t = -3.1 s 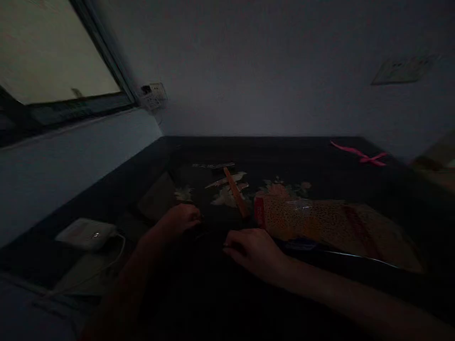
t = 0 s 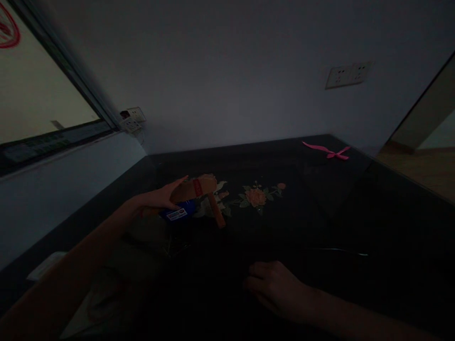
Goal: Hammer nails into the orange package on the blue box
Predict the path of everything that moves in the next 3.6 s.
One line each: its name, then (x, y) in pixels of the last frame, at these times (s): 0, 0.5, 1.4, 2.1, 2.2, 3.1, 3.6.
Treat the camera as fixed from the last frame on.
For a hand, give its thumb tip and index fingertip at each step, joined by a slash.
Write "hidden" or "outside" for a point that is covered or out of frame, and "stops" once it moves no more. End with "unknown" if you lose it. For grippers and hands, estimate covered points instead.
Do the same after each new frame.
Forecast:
flattened orange cardboard package: (188, 190) (185, 192) (176, 196) stops
right hand: (255, 289)/(248, 293) (255, 288)/(245, 294) (242, 276)/(226, 269) (240, 294)/(226, 283) (238, 293)/(226, 283) (246, 262)/(253, 276) (255, 312)/outside

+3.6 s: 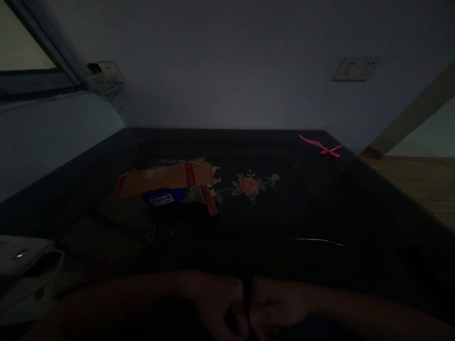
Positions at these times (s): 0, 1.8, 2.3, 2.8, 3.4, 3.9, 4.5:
left hand: outside outside/(224, 337) (242, 220)/(228, 234) (243, 248)/(232, 269) (254, 295)/(230, 311) (250, 335)/(235, 335) outside/(241, 340)

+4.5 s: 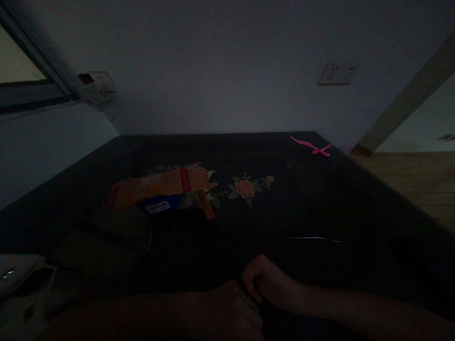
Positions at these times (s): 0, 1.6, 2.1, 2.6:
right hand: (231, 284)/(248, 298) (215, 310)/(204, 303) (224, 340)/(205, 295) (231, 340)/(210, 298)

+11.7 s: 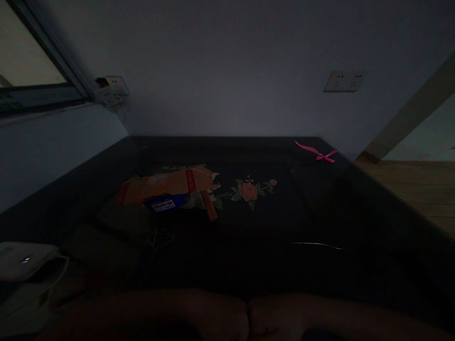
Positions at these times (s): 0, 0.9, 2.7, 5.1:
flattened orange cardboard package: (166, 185) hidden (230, 195) (261, 215)
blue box: (166, 203) hidden (216, 218) (253, 240)
hammer with wooden handle: (208, 204) (208, 204) (291, 210) (312, 210)
right hand: outside (238, 300)/(254, 331) (289, 224)/(290, 217) (305, 229)/(307, 225)

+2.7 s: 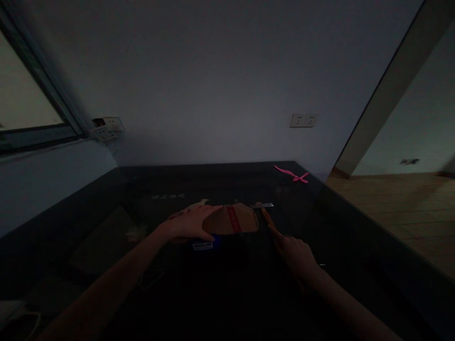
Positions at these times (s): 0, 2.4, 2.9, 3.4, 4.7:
flattened orange cardboard package: (219, 221) (247, 238) stops
blue box: (206, 245) (242, 263) stops
hammer with wooden handle: (274, 230) (291, 228) (291, 230) (291, 229) (281, 218)
left hand: (212, 240)/(221, 206) (245, 320)/(258, 304) (216, 294)/(225, 293) (217, 311)/(220, 306) (224, 318)/(222, 320)
right hand: (274, 244)/(275, 237) (289, 248)/(291, 243) (289, 248)/(290, 242) (290, 248)/(292, 243) (294, 252)/(294, 249)

